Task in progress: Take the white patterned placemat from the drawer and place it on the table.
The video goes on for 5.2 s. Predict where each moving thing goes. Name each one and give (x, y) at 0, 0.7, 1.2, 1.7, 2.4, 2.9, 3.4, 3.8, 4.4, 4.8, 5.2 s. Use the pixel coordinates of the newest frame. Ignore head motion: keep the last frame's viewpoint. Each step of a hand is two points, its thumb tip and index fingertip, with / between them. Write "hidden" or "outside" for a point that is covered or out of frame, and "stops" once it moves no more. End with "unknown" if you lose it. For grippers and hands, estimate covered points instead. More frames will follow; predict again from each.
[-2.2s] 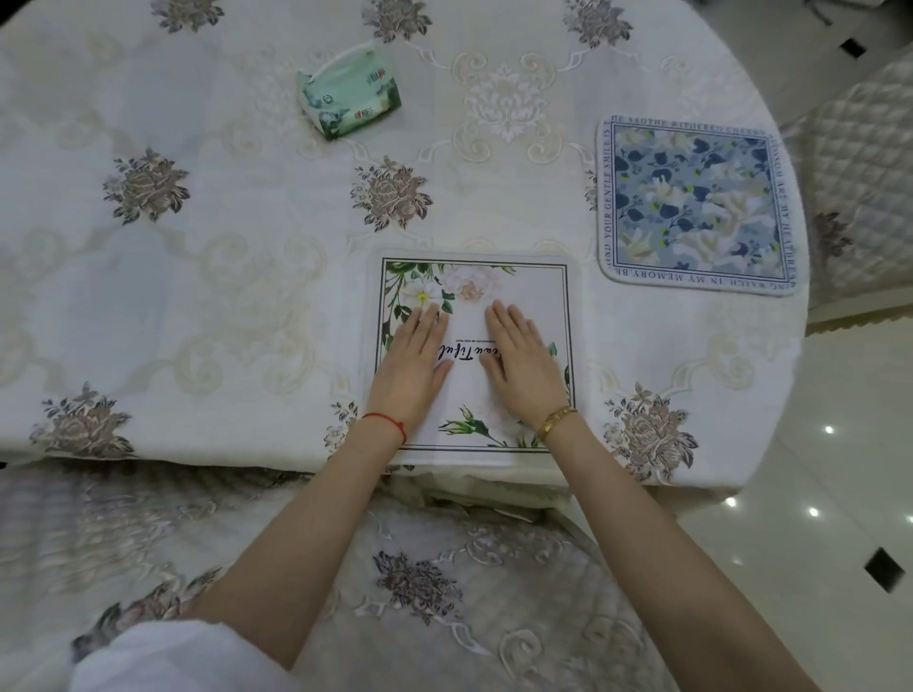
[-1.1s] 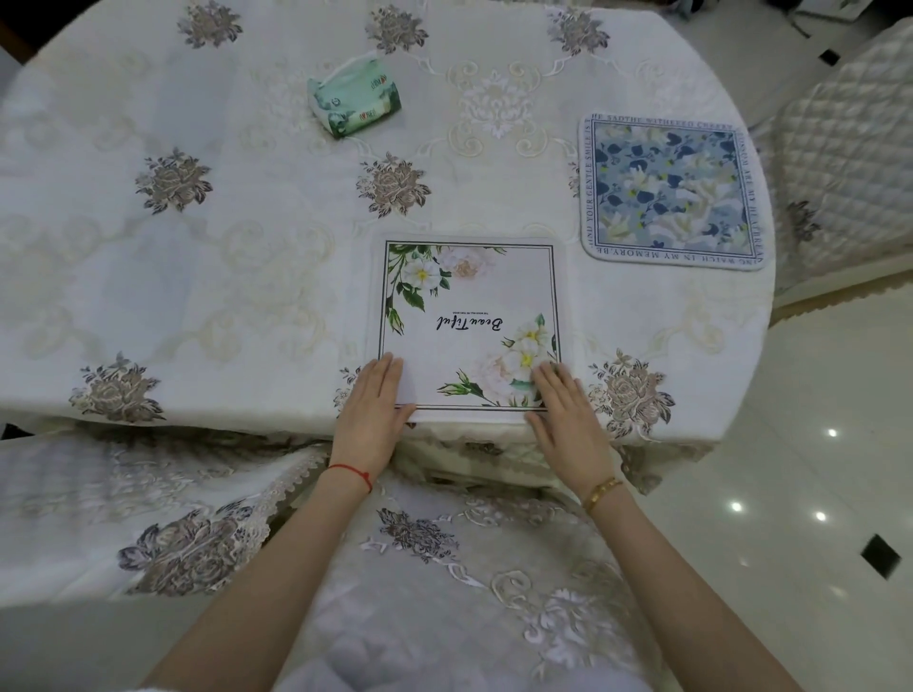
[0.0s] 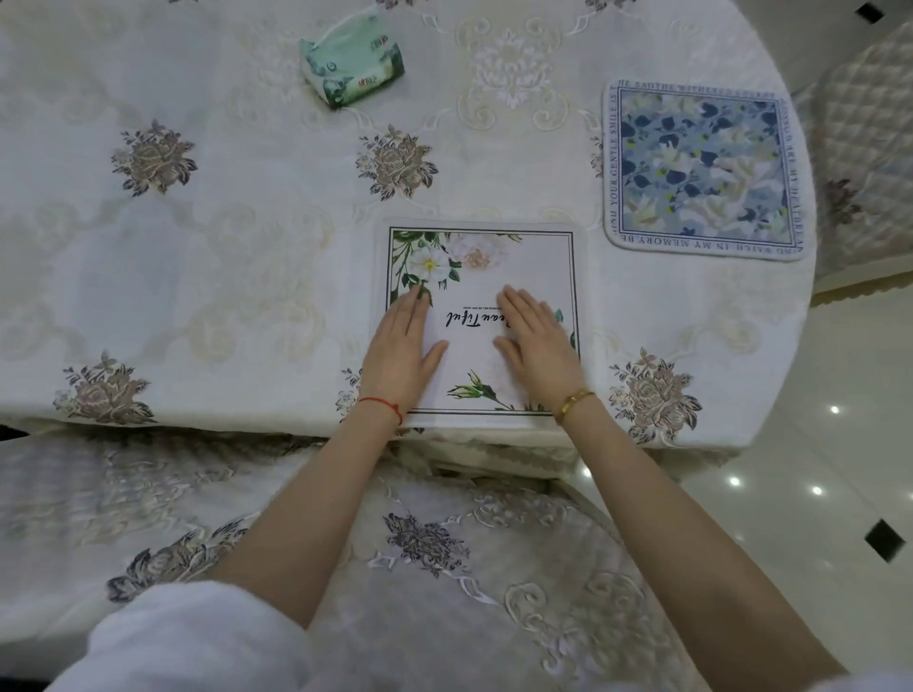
left hand: (441, 338)/(418, 295) (462, 267)/(448, 230) (427, 272)/(405, 233) (431, 298)/(416, 256) (423, 382)/(402, 335) (444, 398)/(429, 350) (428, 364)/(417, 319) (418, 339)/(411, 298) (440, 267)/(421, 226) (412, 329)/(403, 290) (455, 408)/(454, 372)
right hand: (499, 335)/(505, 296) (466, 268)/(470, 233) (542, 273)/(556, 235) (533, 303)/(545, 264) (533, 382)/(544, 338) (497, 407)/(512, 360) (520, 364)/(531, 321) (534, 343)/(545, 303) (499, 268)/(515, 228) (553, 344)/(568, 310) (647, 464)/(661, 430)

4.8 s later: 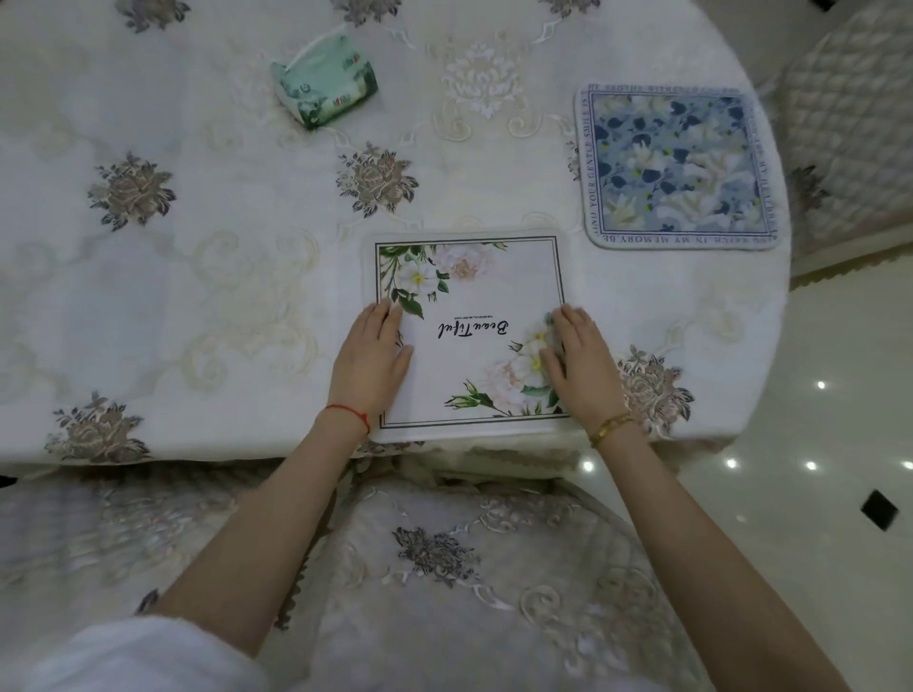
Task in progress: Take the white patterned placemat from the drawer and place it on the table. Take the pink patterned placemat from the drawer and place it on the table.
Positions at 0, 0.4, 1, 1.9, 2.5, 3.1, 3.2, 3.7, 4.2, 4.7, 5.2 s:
left hand: (405, 343)/(393, 305) (454, 420)/(451, 385) (811, 633)/(805, 604) outside outside outside outside outside outside outside outside
right hand: (546, 348)/(558, 313) (647, 461)/(658, 426) outside outside outside outside outside outside outside outside outside

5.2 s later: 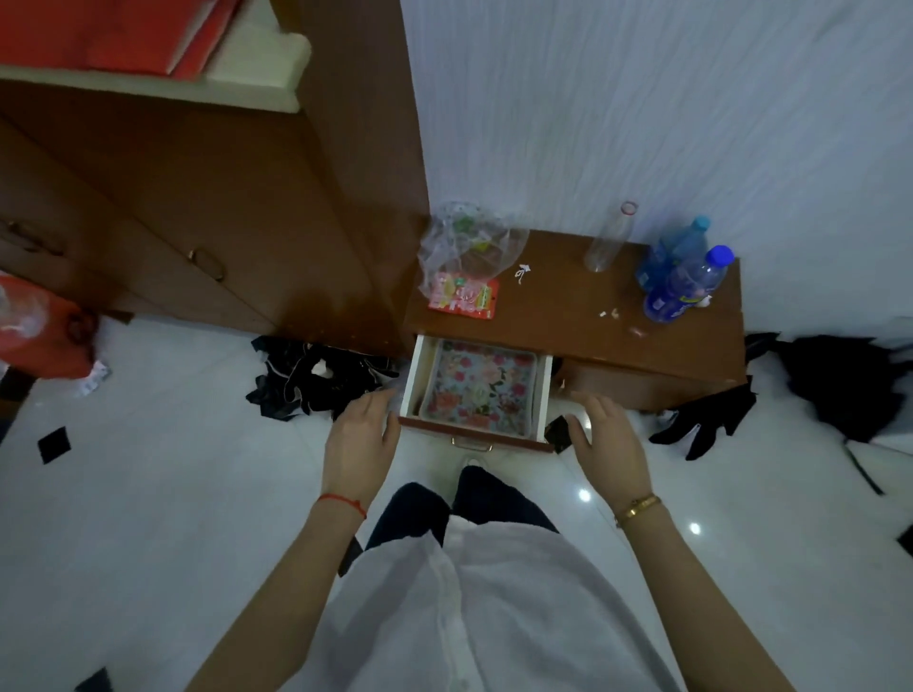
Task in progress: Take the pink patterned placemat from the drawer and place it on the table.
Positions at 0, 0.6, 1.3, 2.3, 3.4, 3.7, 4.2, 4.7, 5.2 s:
pink floral patterned placemat: (481, 387) (481, 387) (478, 389) (467, 423) (548, 395) (636, 470) outside outside outside
left hand: (390, 416)/(391, 394) (434, 377)/(434, 367) (436, 394)/(424, 379) (410, 427)/(408, 411) (452, 374)/(462, 353) (542, 406)/(560, 390) (798, 687)/(839, 688) outside outside
right hand: (572, 419)/(573, 399) (533, 380)/(537, 368) (529, 395)/(532, 384) (518, 451)/(525, 447) (605, 488)/(624, 478) (668, 602)/(695, 604) outside outside outside

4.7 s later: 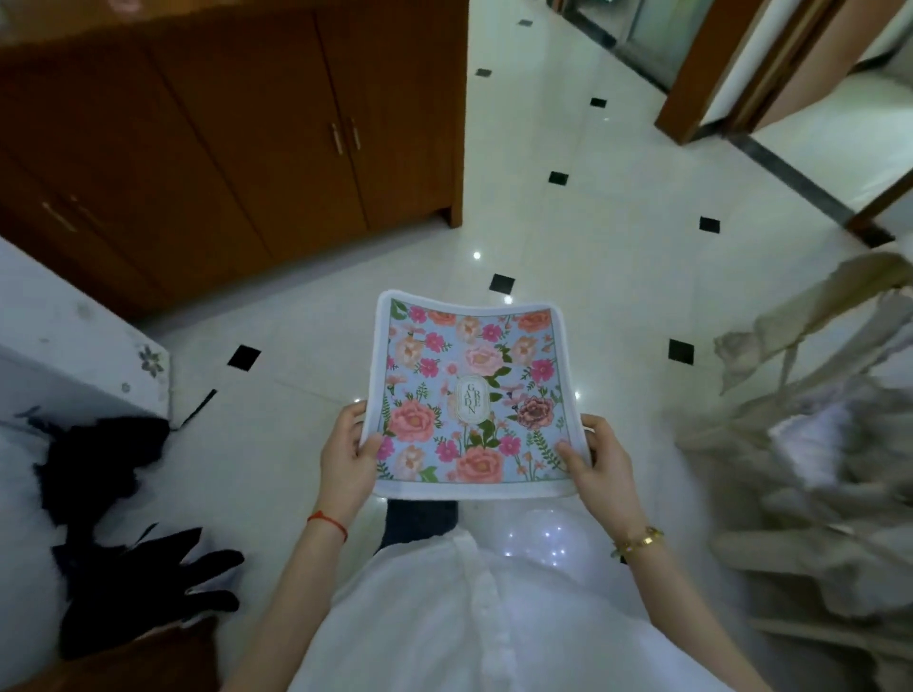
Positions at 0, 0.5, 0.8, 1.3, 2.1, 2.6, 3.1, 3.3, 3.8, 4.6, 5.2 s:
pink floral patterned placemat: (472, 398) (572, 223) (645, 196) (798, 131) outside outside outside outside outside outside outside
left hand: (379, 435)/(375, 408) (494, 214)/(501, 194) (579, 171)/(591, 155) (738, 103)/(749, 92) outside outside outside outside outside outside outside
right hand: (557, 441)/(569, 425) (623, 267)/(638, 262) (682, 238)/(696, 238) (836, 164)/(850, 165) outside outside outside outside outside outside outside

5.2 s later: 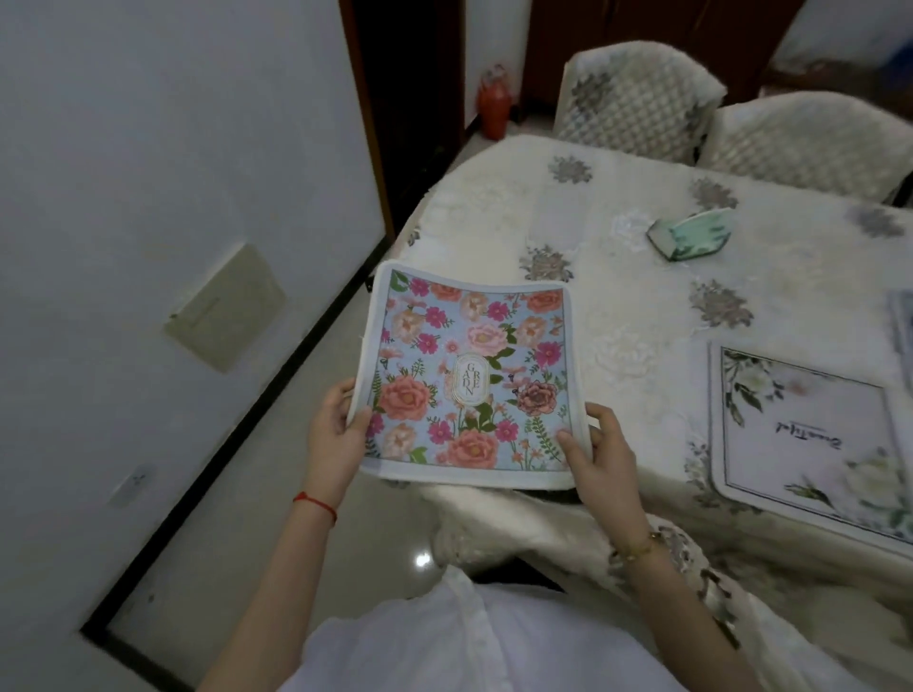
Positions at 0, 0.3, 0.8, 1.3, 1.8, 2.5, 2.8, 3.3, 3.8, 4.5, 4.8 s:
pink floral patterned placemat: (471, 378) (520, 338) (549, 352) (547, 356) stops
left hand: (369, 406)/(368, 386) (437, 341)/(436, 325) (480, 341)/(484, 326) (482, 354)/(477, 327) (480, 355)/(476, 328) (479, 358)/(474, 329) (477, 357)/(475, 327) (474, 347)/(470, 329) (540, 301)/(544, 285) (522, 318)/(522, 294) (526, 333)/(527, 306)
right hand: (560, 432)/(573, 411) (591, 387)/(607, 371) (605, 395)/(619, 391) (604, 399)/(620, 393) (604, 399)/(617, 393) (604, 403)/(624, 393) (603, 400)/(619, 388) (614, 399)/(631, 385) (559, 309)/(567, 292) (582, 330)/(595, 311) (570, 346)/(584, 326)

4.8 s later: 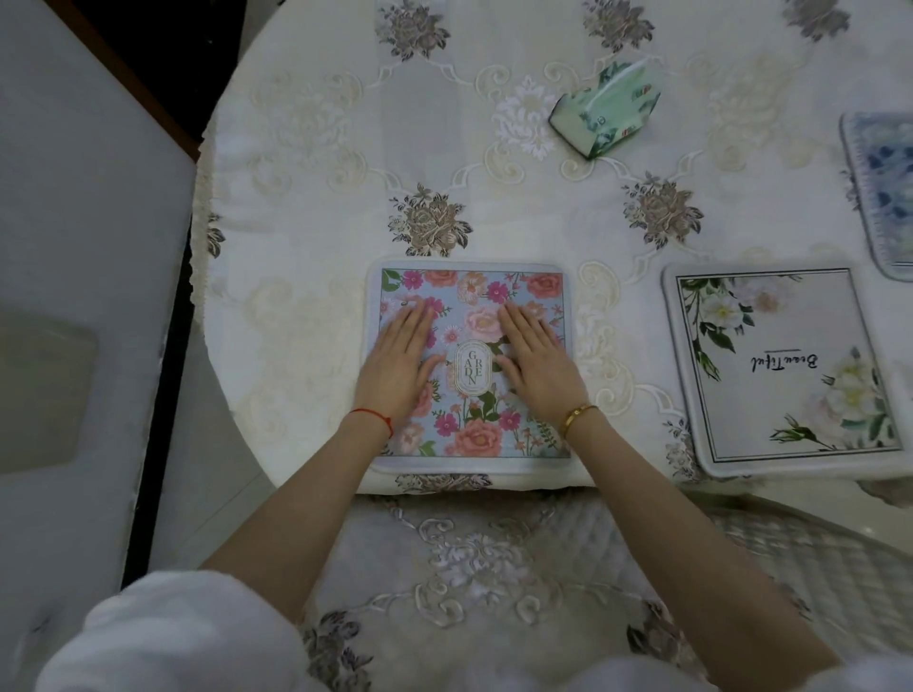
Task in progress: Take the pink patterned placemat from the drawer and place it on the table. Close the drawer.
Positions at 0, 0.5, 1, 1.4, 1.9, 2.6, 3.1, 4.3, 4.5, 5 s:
left hand: (436, 353)/(424, 309) (449, 417)/(436, 365) (414, 453)/(388, 398) (444, 452)/(417, 389) (442, 334)/(425, 289) (412, 350)/(392, 309) (425, 466)/(400, 414) outside outside outside
right hand: (499, 353)/(507, 311) (472, 425)/(489, 370) (547, 452)/(568, 394) (505, 447)/(523, 385) (485, 319)/(497, 275) (522, 348)/(544, 309) (531, 456)/(554, 402) outside outside outside

